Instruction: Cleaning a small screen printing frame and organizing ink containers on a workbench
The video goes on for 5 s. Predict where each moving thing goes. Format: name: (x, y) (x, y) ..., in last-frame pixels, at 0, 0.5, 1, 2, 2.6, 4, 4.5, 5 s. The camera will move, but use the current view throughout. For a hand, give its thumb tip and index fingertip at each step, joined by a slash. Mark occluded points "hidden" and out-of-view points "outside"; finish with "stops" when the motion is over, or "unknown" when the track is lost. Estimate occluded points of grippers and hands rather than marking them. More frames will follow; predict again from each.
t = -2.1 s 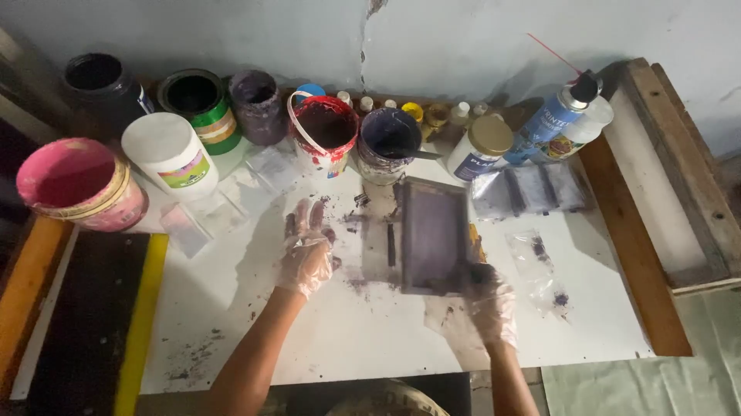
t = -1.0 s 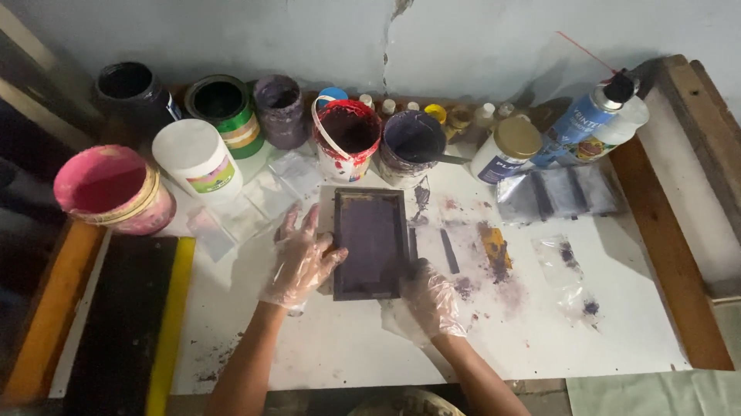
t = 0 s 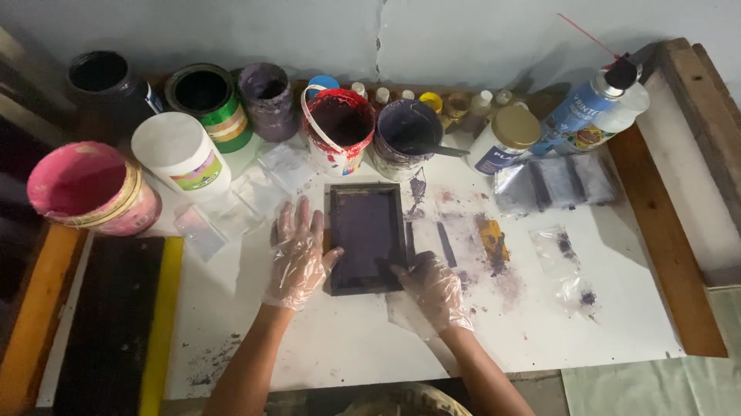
dark ink-stained rag: (421, 266) (453, 261) (394, 277) (374, 267) (389, 230) (390, 221) (381, 220) (399, 193)
left hand: (341, 252)/(318, 215) (358, 289)/(322, 212) (364, 301)/(339, 225) (357, 298)/(338, 223) (364, 299)/(337, 223) stops
right hand: (397, 266)/(409, 266) (427, 262)/(430, 257) (379, 296)/(381, 284) (368, 294)/(386, 265) (370, 236)/(380, 233) (396, 226)/(409, 212) (369, 221)/(387, 204) (375, 202)/(397, 184)

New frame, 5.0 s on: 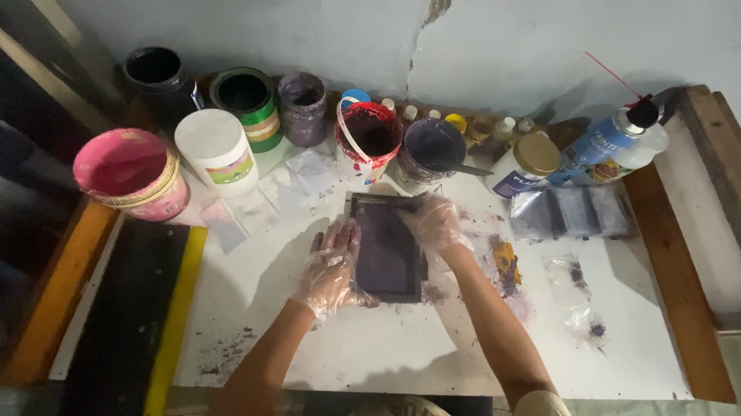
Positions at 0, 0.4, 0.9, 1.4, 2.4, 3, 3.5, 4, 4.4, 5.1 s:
dark ink-stained rag: (415, 208) (399, 211) (402, 249) (392, 222) (395, 266) (403, 270) (397, 220) (396, 222) (398, 237) (397, 276)
left hand: (374, 304)/(356, 233) (372, 306)/(356, 229) (370, 303)/(356, 231) (366, 303)/(355, 234) (373, 304)/(355, 230) (357, 300)/(356, 232) (369, 300)/(354, 232) (359, 290)/(349, 237) (371, 302)/(357, 231) (367, 307)/(353, 232)
right hand: (390, 215)/(413, 199) (410, 214)/(420, 201) (386, 263)/(386, 256) (394, 229)/(410, 213) (388, 280)/(396, 273) (415, 272)/(421, 264) (415, 214)/(418, 204) (420, 210)/(416, 202) (414, 231)/(411, 223) (394, 270)/(397, 273)

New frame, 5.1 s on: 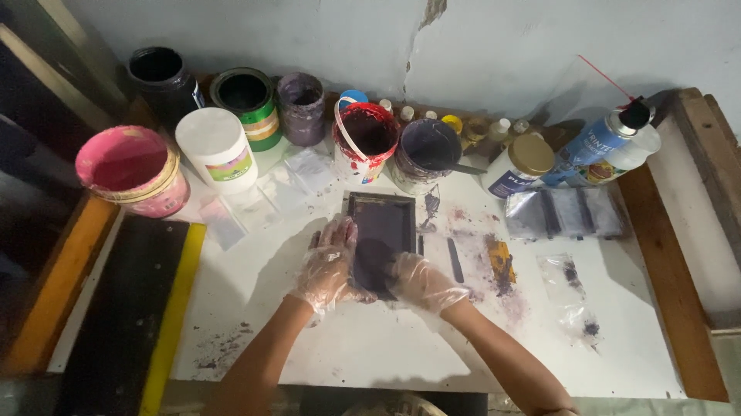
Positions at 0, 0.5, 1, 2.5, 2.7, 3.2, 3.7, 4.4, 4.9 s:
dark ink-stained rag: (396, 272) (401, 246) (402, 227) (403, 257) (399, 226) (394, 263) (386, 254) (400, 257) (407, 233)
left hand: (366, 301)/(353, 228) (371, 301)/(352, 226) (367, 300)/(353, 228) (359, 293)/(351, 229) (356, 284)/(348, 229) (354, 287)/(350, 231) (352, 285)/(350, 228) (353, 285)/(352, 229) (369, 301)/(355, 230)
right hand: (393, 266)/(396, 269) (386, 259)/(386, 247) (386, 234)/(385, 230) (389, 259)/(395, 268) (377, 246)/(386, 242) (376, 274)/(378, 271) (370, 263)/(375, 251) (390, 272)/(387, 271) (398, 229)/(406, 213)

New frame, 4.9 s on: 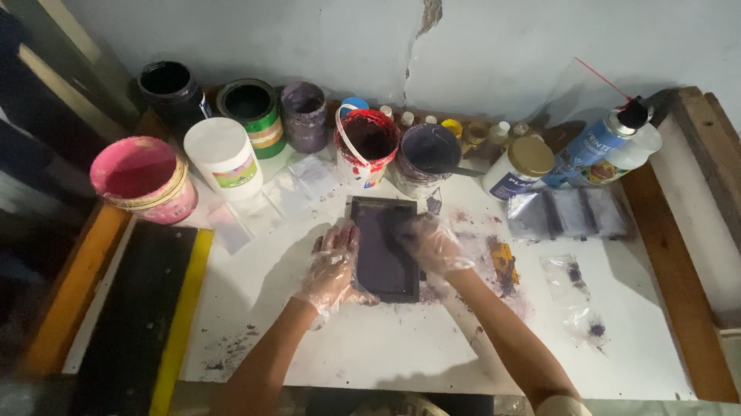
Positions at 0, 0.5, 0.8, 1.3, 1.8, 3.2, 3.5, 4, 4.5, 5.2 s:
dark ink-stained rag: (409, 233) (412, 263) (405, 213) (404, 264) (412, 229) (386, 263) (392, 243) (393, 235) (396, 234) (403, 224)
left hand: (372, 301)/(357, 231) (364, 296)/(353, 231) (366, 294)/(353, 236) (364, 299)/(358, 230) (371, 302)/(356, 229) (356, 290)/(353, 230) (365, 294)/(354, 230) (365, 293)/(354, 228) (362, 290)/(354, 232) (373, 302)/(353, 228)
right hand: (400, 230)/(407, 214) (406, 251)/(415, 240) (391, 205)/(399, 200) (399, 251)/(408, 248) (396, 222)/(404, 225) (361, 266)/(375, 269) (363, 252)/(377, 254) (367, 241)/(381, 238) (371, 244)/(384, 235) (378, 233)/(389, 220)

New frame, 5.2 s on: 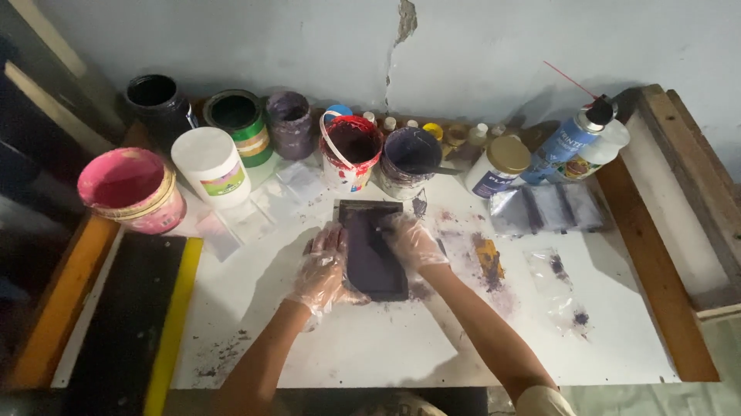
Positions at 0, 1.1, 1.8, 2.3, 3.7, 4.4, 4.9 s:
small ink-stained screen printing frame: (372, 251) (372, 249) (368, 253) (367, 248) (174, 314) (166, 331) (156, 337)
dark ink-stained rag: (390, 226) (412, 273) (497, 255) (496, 257) (382, 309) (227, 381) (221, 373)
left hand: (363, 303)/(341, 231) (347, 243)/(328, 244) (351, 268)/(326, 276) (345, 256)/(326, 261) (125, 352)/(110, 372) (109, 358)/(88, 370) (94, 378)/(68, 391)
right hand: (365, 236)/(376, 223) (373, 319)/(379, 274) (464, 261)/(479, 235) (463, 270)/(460, 259) (376, 316)/(368, 294) (204, 405)/(202, 387) (190, 398)/(191, 384)

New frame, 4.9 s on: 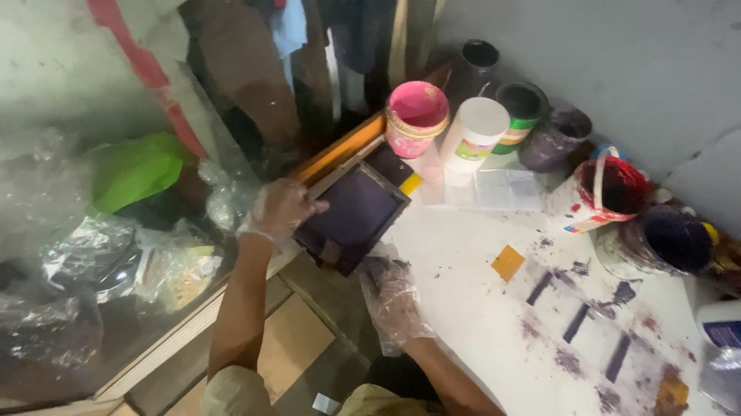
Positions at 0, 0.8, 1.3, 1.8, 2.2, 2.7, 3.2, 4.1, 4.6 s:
small ink-stained screen printing frame: (352, 216) (344, 200) stops
dark ink-stained rag: (382, 273) outside (680, 379) (693, 380) outside outside outside outside (695, 345)
clear plastic strip with three dark stripes: (575, 322) (575, 322) (568, 317) (573, 313) (645, 338) outside outside outside outside
left hand: (319, 211)/(301, 207) (517, 270)/(514, 259) (516, 262)/(519, 253) (522, 259)/(520, 251) (581, 281)/(579, 272) (734, 355)/(732, 340) outside (647, 321)/(651, 321) (492, 220)/(484, 216)
right hand: (356, 271)/(362, 263) (705, 381)/(711, 386) (644, 368)/(649, 363) (655, 358)/(661, 360) outside outside outside outside (665, 335)/(673, 328)

